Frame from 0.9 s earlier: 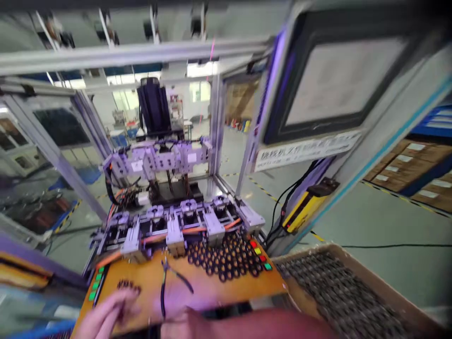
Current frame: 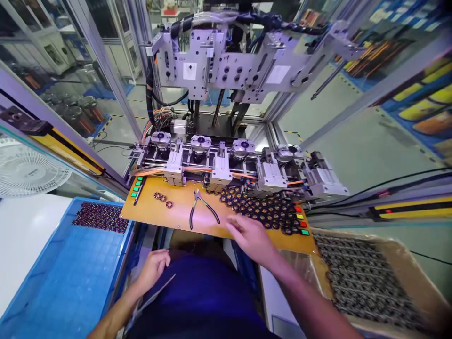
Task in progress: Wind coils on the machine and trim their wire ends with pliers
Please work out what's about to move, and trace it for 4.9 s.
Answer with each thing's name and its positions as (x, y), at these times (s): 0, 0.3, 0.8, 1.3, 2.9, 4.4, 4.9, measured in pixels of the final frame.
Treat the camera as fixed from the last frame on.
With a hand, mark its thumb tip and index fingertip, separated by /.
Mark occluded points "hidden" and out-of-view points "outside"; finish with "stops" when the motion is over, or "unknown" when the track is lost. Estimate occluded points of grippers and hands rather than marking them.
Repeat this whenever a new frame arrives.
black-handled cutting pliers: (199, 202) (195, 200) (206, 211) (221, 227) hidden hidden hidden
left hand: (169, 255)/(166, 271) (169, 244)/(167, 258) (173, 238)/(169, 251) (174, 240)/(172, 253) unknown

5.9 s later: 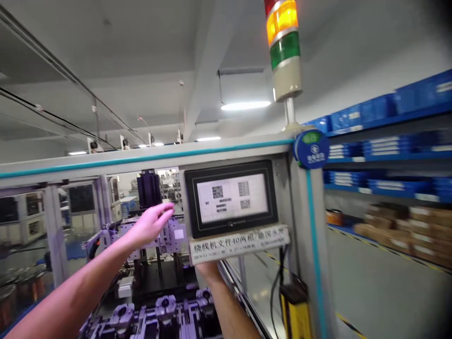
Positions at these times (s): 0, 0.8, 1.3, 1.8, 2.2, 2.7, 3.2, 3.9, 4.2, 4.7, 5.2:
thin copper wire: hidden hidden outside outside (200, 298) (199, 268) (197, 259) (204, 253) stops
left hand: (176, 217)/(178, 213) outside outside outside/(208, 337) (195, 290)/(201, 292) (197, 263)/(200, 264) (197, 257)/(199, 259) (201, 253)/(202, 254) stops

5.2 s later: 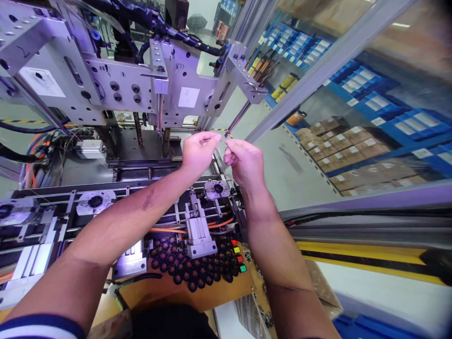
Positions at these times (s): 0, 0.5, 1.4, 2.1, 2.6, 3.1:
thin copper wire: (224, 139) (227, 135) (265, 176) hidden hidden hidden
left hand: (220, 136)/(222, 139) (225, 136)/(227, 138) (234, 112)/(237, 112) outside outside outside/(5, 279)
right hand: (227, 141)/(225, 143) (229, 133)/(228, 136) (315, 240)/(302, 236) unknown

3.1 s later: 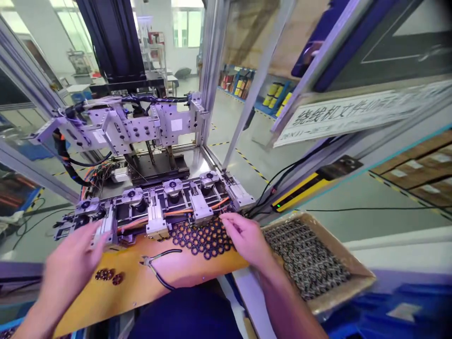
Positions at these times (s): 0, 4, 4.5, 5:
left hand: (105, 238)/(106, 218) (82, 273)/(83, 270) (132, 219)/(134, 202) (210, 159)/(207, 158)

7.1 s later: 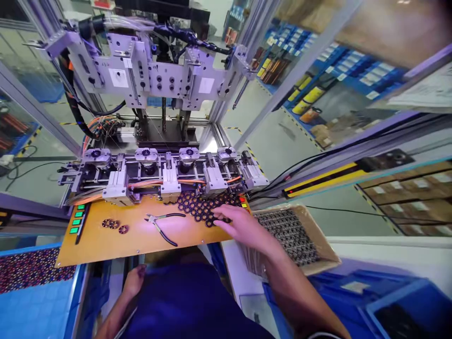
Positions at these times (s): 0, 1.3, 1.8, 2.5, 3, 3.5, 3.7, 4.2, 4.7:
right hand: (214, 222)/(209, 218) (210, 161)/(196, 150) (183, 163)/(168, 154) (157, 176)/(141, 165) (261, 219)/(263, 212) (249, 212)/(249, 212) (250, 208)/(250, 212) unknown

